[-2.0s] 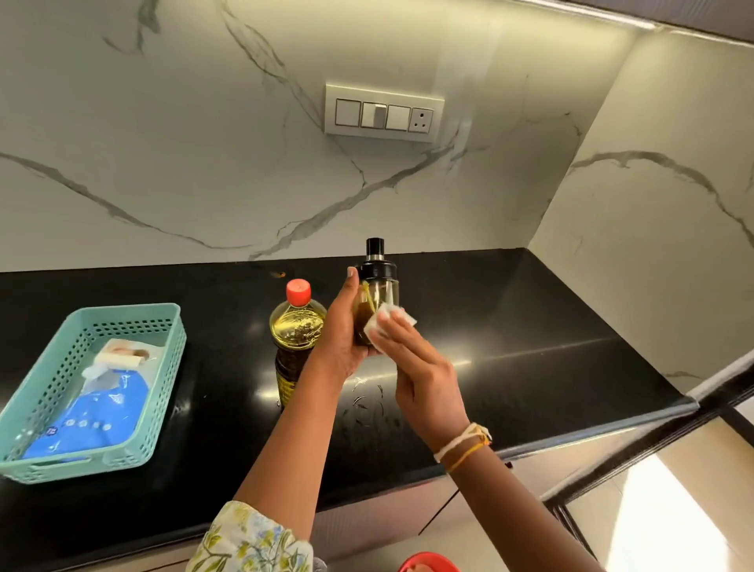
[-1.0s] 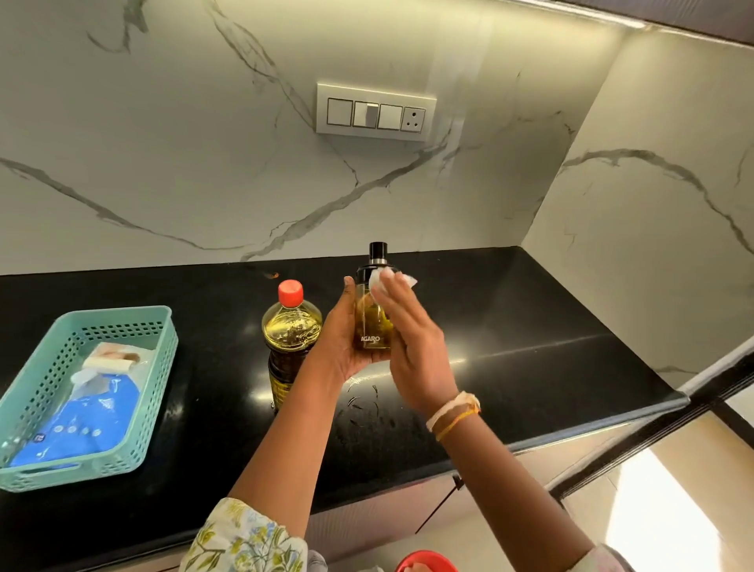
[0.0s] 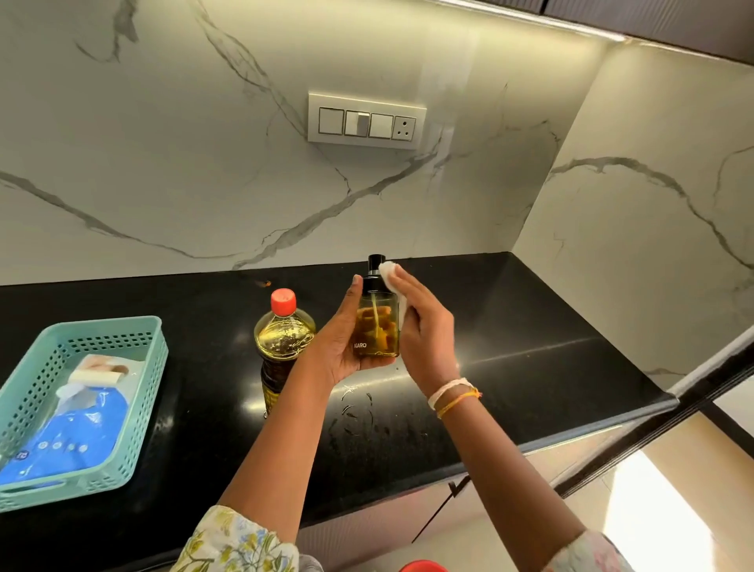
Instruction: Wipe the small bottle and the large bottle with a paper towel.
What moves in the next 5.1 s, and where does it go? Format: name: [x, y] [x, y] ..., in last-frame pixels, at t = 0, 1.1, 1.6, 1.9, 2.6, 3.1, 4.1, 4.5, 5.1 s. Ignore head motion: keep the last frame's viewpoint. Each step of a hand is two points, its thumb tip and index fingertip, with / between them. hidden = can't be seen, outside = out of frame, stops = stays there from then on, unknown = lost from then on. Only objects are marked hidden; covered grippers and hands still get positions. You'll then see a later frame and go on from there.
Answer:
small glass oil bottle with black top: [377, 310] [384, 302] [380, 295] [385, 293] [390, 294] [383, 294] [386, 307] [385, 307] [383, 301]
white paper towel: [389, 275] [400, 267] [404, 299] [386, 312] [384, 335] [393, 325] [412, 273] [411, 284] [409, 310]
left hand: [366, 280]/[384, 308] [386, 291]/[390, 295] [374, 281]/[394, 296] [368, 280]/[401, 298] [372, 281]/[399, 301] [388, 287]/[402, 303] [380, 287]/[406, 301] [382, 288]/[392, 297] [401, 295]/[396, 287]
right hand: [402, 307]/[391, 273] [408, 302]/[402, 275] [428, 318]/[422, 292] [398, 339]/[388, 311] [393, 364]/[385, 346] [397, 350]/[391, 335] [417, 290]/[410, 279] [411, 300]/[395, 287] [409, 337]/[402, 315]

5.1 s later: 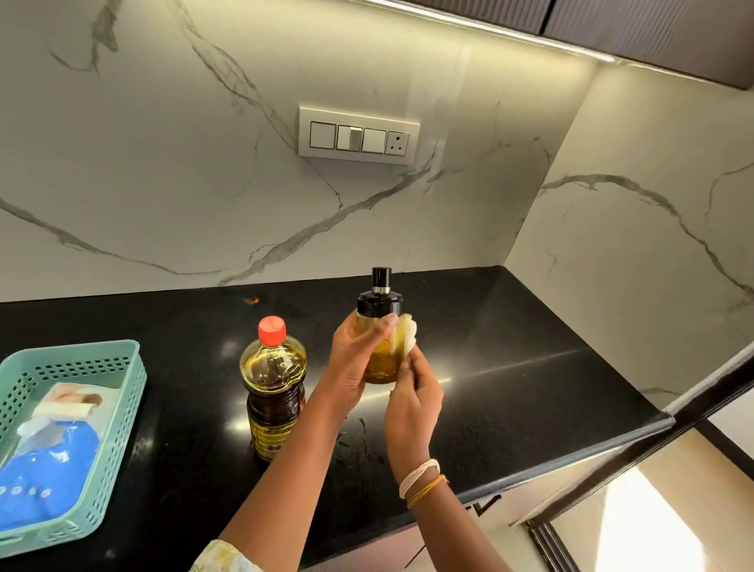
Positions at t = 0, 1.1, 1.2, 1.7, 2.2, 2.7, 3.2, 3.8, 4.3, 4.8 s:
small glass oil bottle with black top: [379, 329] [373, 331] [373, 339] [365, 390] [371, 402] [373, 356] [365, 340] [359, 356] stops
large oil bottle with red cap: [273, 387] [273, 387] [273, 387] [273, 387] [273, 387] [273, 387] [273, 387] [273, 387] [276, 389] [271, 406]
white paper towel: [405, 336] [408, 403] [412, 392] [403, 424] [407, 426] [416, 410] [414, 407] [382, 440] [337, 415] [338, 365]
left hand: [398, 323]/[392, 312] [395, 337]/[384, 316] [397, 347]/[385, 324] [385, 406]/[365, 371] [384, 412]/[363, 375] [384, 360]/[362, 334] [376, 352]/[348, 327] [348, 410]/[344, 403] [301, 408]/[255, 405] [290, 371]/[264, 366]
right hand: [406, 365]/[398, 341] [402, 384]/[399, 386] [407, 383]/[412, 383] [403, 418]/[406, 415] [406, 420]/[406, 416] [418, 403]/[415, 400] [417, 400]/[416, 398] [384, 434]/[382, 430] [343, 404]/[341, 405] [346, 354]/[350, 340]

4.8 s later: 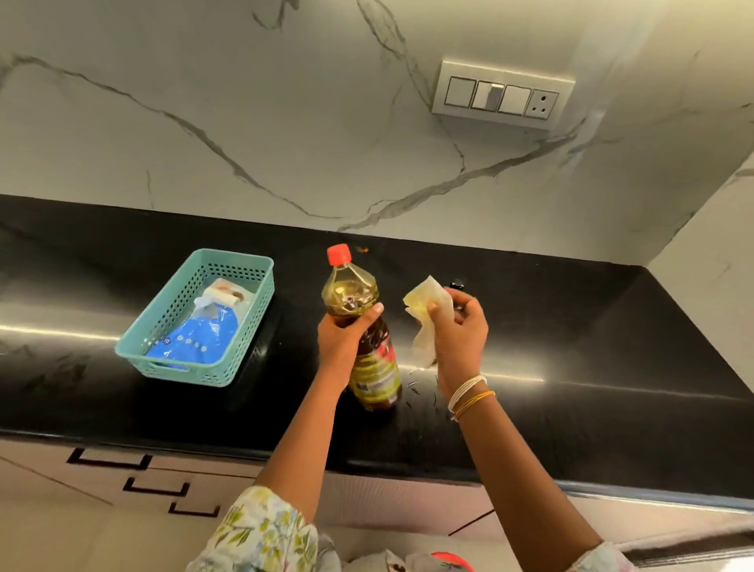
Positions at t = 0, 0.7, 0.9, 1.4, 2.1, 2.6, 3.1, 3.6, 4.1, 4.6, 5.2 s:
large oil bottle with red cap: [360, 330] [358, 327] [364, 330] [355, 326] [360, 320] [349, 313] [366, 319] [379, 325] [366, 318] [383, 293] [371, 296]
white paper towel: [425, 314] [369, 312] [392, 260] [391, 331] [398, 310] [394, 347] [385, 266] [385, 240] [399, 330] [426, 333] [372, 232]
left hand: [382, 307]/[361, 301] [360, 287]/[380, 300] [370, 291]/[387, 295] [359, 286]/[367, 285] [364, 279]/[373, 281] [342, 273]/[355, 272] [364, 278]/[383, 276] [382, 284]/[398, 283] [371, 268]/[376, 271] [405, 251]/[388, 255] [375, 248]/[389, 249]
right hand: [435, 305]/[442, 293] [389, 346]/[369, 318] [392, 281]/[390, 250] [397, 343]/[390, 327] [413, 336]/[406, 303] [403, 372]/[390, 341] [385, 314]/[382, 268] [401, 265]/[391, 235] [367, 354]/[381, 326] [364, 369]/[410, 332] [388, 275]/[373, 242]

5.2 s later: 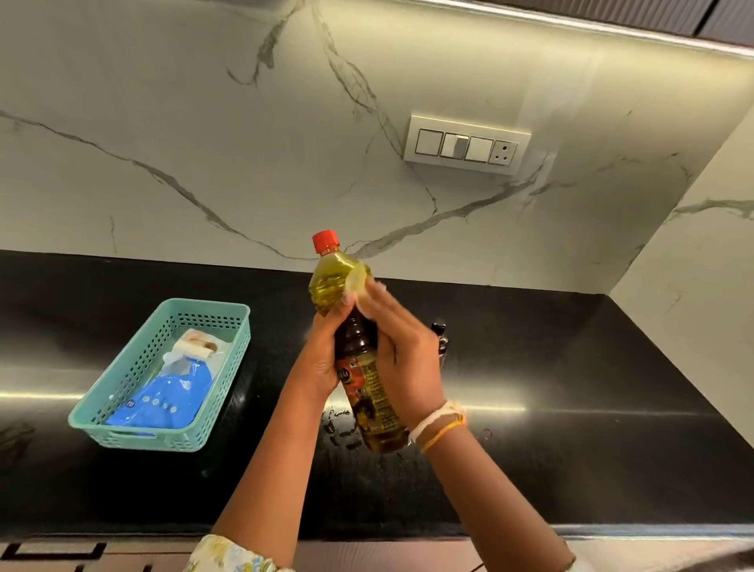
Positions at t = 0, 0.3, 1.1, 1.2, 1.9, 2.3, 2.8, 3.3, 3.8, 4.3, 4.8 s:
large oil bottle with red cap: [358, 346] [349, 347] [361, 351] [362, 350] [352, 345] [345, 339] [351, 327] [342, 332] [348, 335] [343, 326] [362, 296]
white paper towel: [357, 282] [373, 403] [369, 289] [359, 279] [366, 283] [379, 316] [395, 355] [345, 307] [339, 256] [390, 407] [391, 398]
left hand: [361, 298]/[373, 295] [350, 305]/[362, 303] [366, 308]/[377, 296] [365, 305]/[374, 296] [359, 311]/[365, 295] [344, 300]/[358, 290] [368, 290]/[353, 293] [346, 291]/[360, 289] [352, 299]/[363, 289] [361, 306]/[350, 294] [386, 293]/[365, 269]
right hand: [375, 324]/[359, 292] [399, 418]/[376, 400] [393, 311]/[379, 285] [381, 307]/[369, 278] [382, 306]/[370, 278] [342, 428]/[357, 387] [354, 390]/[382, 360] [362, 335]/[346, 304] [366, 276]/[351, 253] [394, 408]/[380, 386] [399, 407]/[393, 389]

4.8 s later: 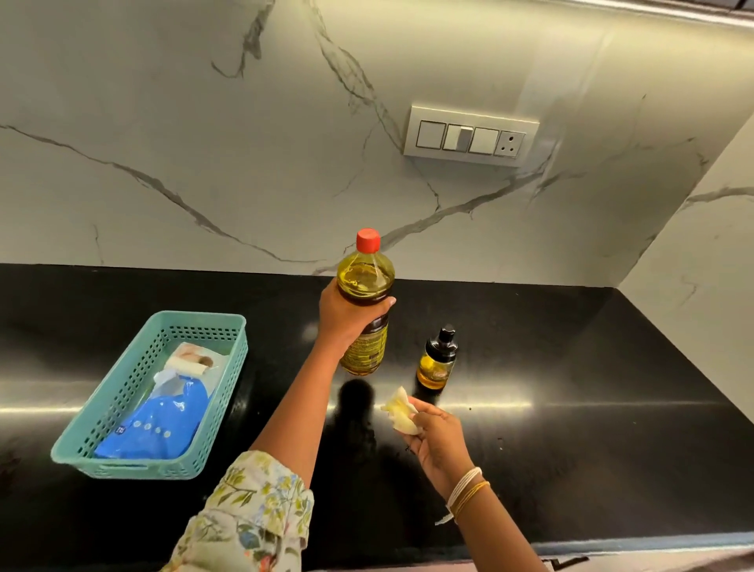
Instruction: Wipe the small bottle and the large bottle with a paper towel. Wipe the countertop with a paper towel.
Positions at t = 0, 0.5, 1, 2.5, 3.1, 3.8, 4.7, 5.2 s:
large oil bottle with red cap: [365, 304] [362, 320] [364, 325] [367, 314] stops
white paper towel: [401, 413] [398, 401] [396, 404] [405, 483] [291, 442] [295, 435] [508, 446] [446, 464]
left hand: [391, 302]/[367, 276] [390, 311]/[361, 288] [392, 321]/[362, 296] [362, 477]/[365, 461] [271, 497]/[264, 467] [275, 501]/[272, 479] [272, 502]/[272, 479] [262, 511]/[268, 481]
right hand: [409, 422]/[402, 402] [407, 403]/[400, 389] [404, 400]/[398, 392] [422, 488]/[419, 476] [311, 477]/[297, 447] [323, 465]/[304, 433] [506, 491]/[508, 457] [432, 506]/[447, 475]

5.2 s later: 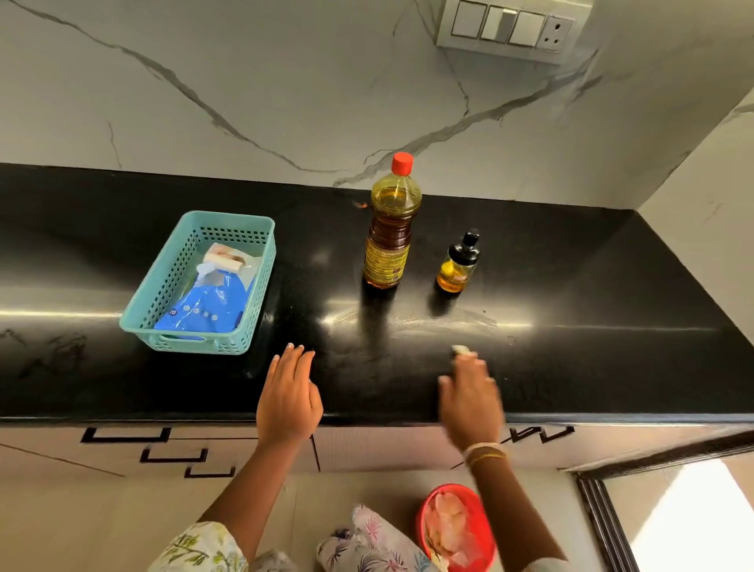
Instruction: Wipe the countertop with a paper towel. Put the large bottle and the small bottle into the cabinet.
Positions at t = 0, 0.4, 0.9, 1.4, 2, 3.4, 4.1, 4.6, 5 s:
white paper towel: [462, 351] [318, 338] [524, 336] [420, 330] [364, 425] hidden hidden hidden hidden
left hand: [304, 380]/[305, 360] [305, 379]/[302, 355] [306, 383]/[304, 359] [307, 444]/[295, 413] [333, 493]/[334, 468] [451, 522]/[454, 508] [526, 446]/[530, 428] [663, 76]/outside outside
right hand: [448, 383]/[461, 360] [330, 368]/[328, 338] [487, 346]/[523, 347] [402, 357]/[421, 336] [383, 441]/[367, 416] [471, 535]/[478, 536] [538, 455]/[533, 429] [728, 65]/outside unknown

